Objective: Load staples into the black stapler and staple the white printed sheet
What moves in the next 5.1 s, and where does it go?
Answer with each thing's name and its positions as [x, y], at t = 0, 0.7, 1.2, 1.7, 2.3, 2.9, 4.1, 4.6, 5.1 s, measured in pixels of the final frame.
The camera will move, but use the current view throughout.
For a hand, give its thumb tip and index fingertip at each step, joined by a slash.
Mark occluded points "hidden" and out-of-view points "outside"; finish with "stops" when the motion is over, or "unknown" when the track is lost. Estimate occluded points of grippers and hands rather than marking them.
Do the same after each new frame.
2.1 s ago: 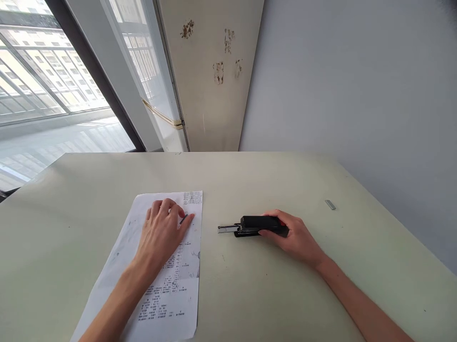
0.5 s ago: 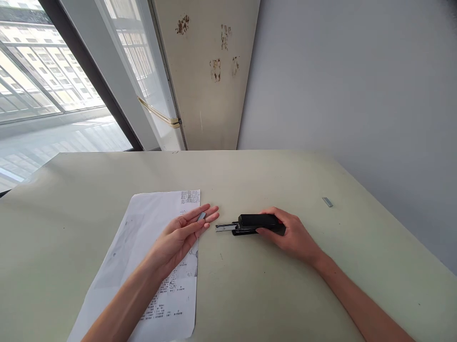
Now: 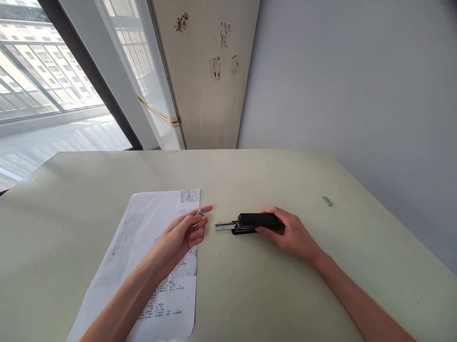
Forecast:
black stapler: [256, 222] [256, 222] [257, 223] [257, 223] [255, 228] [255, 228] [255, 231] [254, 237] [252, 236]
white printed sheet: [148, 256] [148, 256] [148, 256] [148, 256] [148, 256] [148, 256] [154, 260] [164, 264] [162, 262]
silver strip of staples: [201, 213] [202, 214] [208, 217] [217, 224] [223, 229] [223, 231] [228, 234] hidden hidden
left hand: [202, 213]/[211, 207] [206, 215]/[210, 209] [210, 216]/[217, 212] [217, 229]/[225, 219] [221, 233]/[229, 227] [223, 232]/[229, 227] [222, 243]/[219, 249] [224, 255]/[228, 261] [222, 247]/[225, 255]
right hand: [258, 227]/[258, 220] [258, 227]/[258, 220] [258, 227]/[258, 220] [258, 228]/[258, 220] [257, 234]/[254, 225] [256, 235]/[254, 225] [257, 237]/[254, 227] [250, 245]/[248, 233] [248, 244]/[246, 232]

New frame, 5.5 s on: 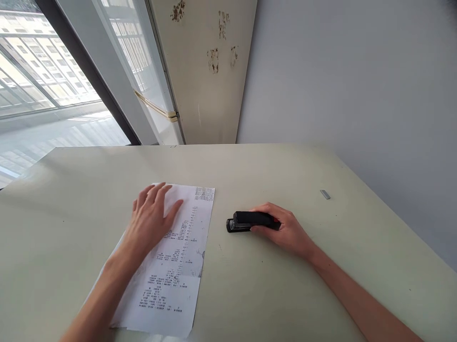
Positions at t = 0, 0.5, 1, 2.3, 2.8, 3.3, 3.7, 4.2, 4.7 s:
black stapler: [253, 221] [262, 208] [267, 206] [269, 216] [270, 217] [266, 219] [259, 222] stops
white printed sheet: [166, 253] [199, 261] [228, 268] [214, 282] [213, 282] [213, 286] [214, 290] stops
left hand: [181, 201]/[174, 188] [193, 210]/[179, 194] [202, 215]/[195, 208] [210, 224]/[210, 224] stops
right hand: [252, 227]/[249, 217] [260, 212]/[261, 203] [265, 210]/[266, 201] [267, 221]/[265, 212] [267, 222]/[266, 214] [266, 194]/[257, 195] [244, 195]/[240, 201] [241, 195]/[249, 213] [243, 197]/[247, 212]

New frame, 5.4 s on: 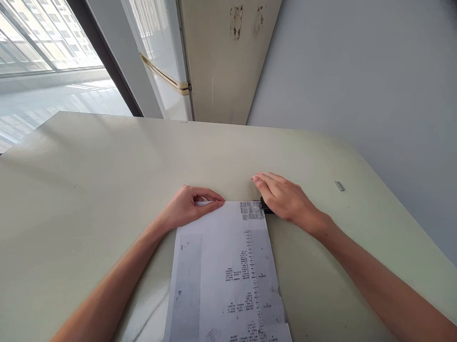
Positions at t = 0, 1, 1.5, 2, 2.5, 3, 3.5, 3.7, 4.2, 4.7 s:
black stapler: [268, 207] [285, 204] [286, 203] [283, 201] [274, 204] [278, 201] [285, 199] [287, 199] [288, 200] [289, 206]
right hand: [258, 179]/[261, 195] [252, 183]/[246, 178] [252, 181]/[246, 178] [251, 181]/[245, 175] [262, 172]/[250, 176] [261, 206]/[264, 201] [270, 203]/[273, 200] [272, 204]/[275, 201] [275, 208]/[277, 203] [282, 220]/[277, 213]

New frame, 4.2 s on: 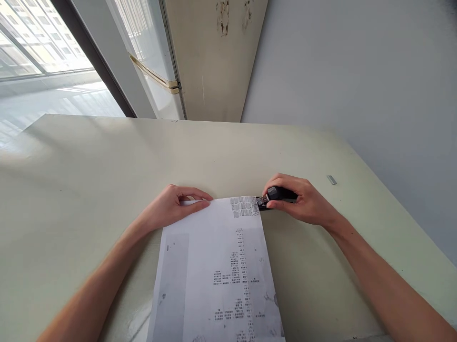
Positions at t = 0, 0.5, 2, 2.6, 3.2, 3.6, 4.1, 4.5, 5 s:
black stapler: [278, 197] [280, 203] [276, 203] [302, 210] [285, 195] [281, 171] [272, 171] [265, 162] [265, 162]
left hand: [208, 204]/[210, 204] [210, 204]/[211, 205] [211, 203]/[213, 203] [201, 203]/[202, 204] [201, 202]/[197, 202] [202, 202]/[192, 206] [204, 202]/[196, 207] [207, 203]/[201, 208] [209, 203]/[205, 209]
right hand: [265, 205]/[267, 200] [272, 217]/[267, 210] [274, 180]/[273, 201] [332, 177]/[304, 209] [311, 167]/[290, 194] [301, 139]/[287, 169] [285, 158]/[279, 164] [293, 198]/[296, 194] [282, 191]/[285, 194]

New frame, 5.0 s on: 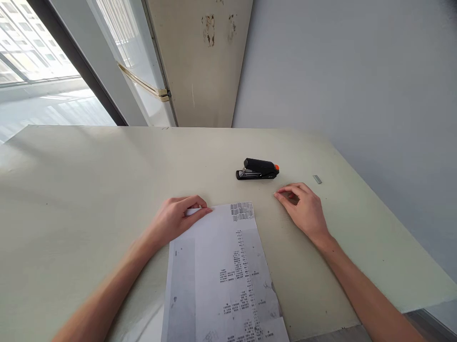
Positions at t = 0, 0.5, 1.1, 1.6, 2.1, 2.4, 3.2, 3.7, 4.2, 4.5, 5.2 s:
black stapler: [258, 170] [258, 170] [258, 170] [258, 170] [258, 170] [258, 170] [209, 180] [207, 189] stops
white printed sheet: [220, 269] [221, 269] [222, 268] [262, 268] [298, 231] [291, 222] [289, 200] [294, 202] stops
left hand: [210, 210]/[206, 215] [210, 209]/[206, 213] [209, 208]/[207, 213] [206, 202]/[206, 214] [224, 178]/[222, 183] [255, 161]/[248, 142] [202, 178]/[197, 171] [201, 192]/[194, 180] [202, 192]/[196, 182] [202, 192]/[198, 185] [202, 192]/[198, 186]
right hand: [275, 193]/[278, 196] [281, 190]/[281, 194] [263, 214]/[266, 206] [273, 215]/[279, 204] [298, 201]/[300, 197] [295, 193]/[296, 192] [292, 179]/[295, 177] [349, 176]/[357, 176] [359, 184]/[373, 181] [356, 179]/[362, 180] [346, 192]/[345, 182]

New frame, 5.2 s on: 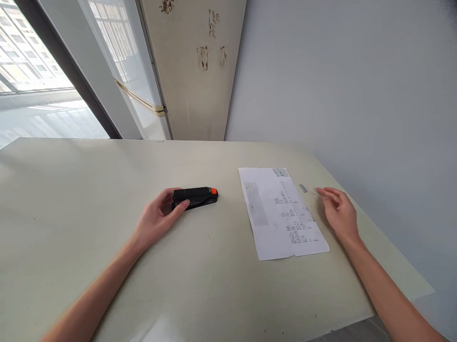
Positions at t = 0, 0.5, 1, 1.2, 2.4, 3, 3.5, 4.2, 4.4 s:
black stapler: [195, 198] [195, 198] [194, 198] [195, 198] [195, 203] [181, 223] [202, 202] [209, 204] [207, 205]
silver strip of staples: hidden hidden hidden hidden hidden hidden [137, 200] [156, 198] [165, 202]
left hand: [190, 200]/[187, 195] [189, 203]/[186, 196] [189, 205]/[184, 197] [186, 207]/[180, 205] [147, 196]/[154, 188] [144, 199]/[156, 195] [137, 194]/[146, 203] [158, 198]/[168, 209] [165, 201]/[174, 213]
right hand: [325, 199]/[324, 190] [301, 192]/[304, 184] [296, 188]/[296, 185] [278, 191]/[278, 186] [191, 211]/[200, 203] [183, 215]/[186, 229] [198, 203]/[209, 217] [206, 211]/[211, 210] [205, 212]/[210, 210]

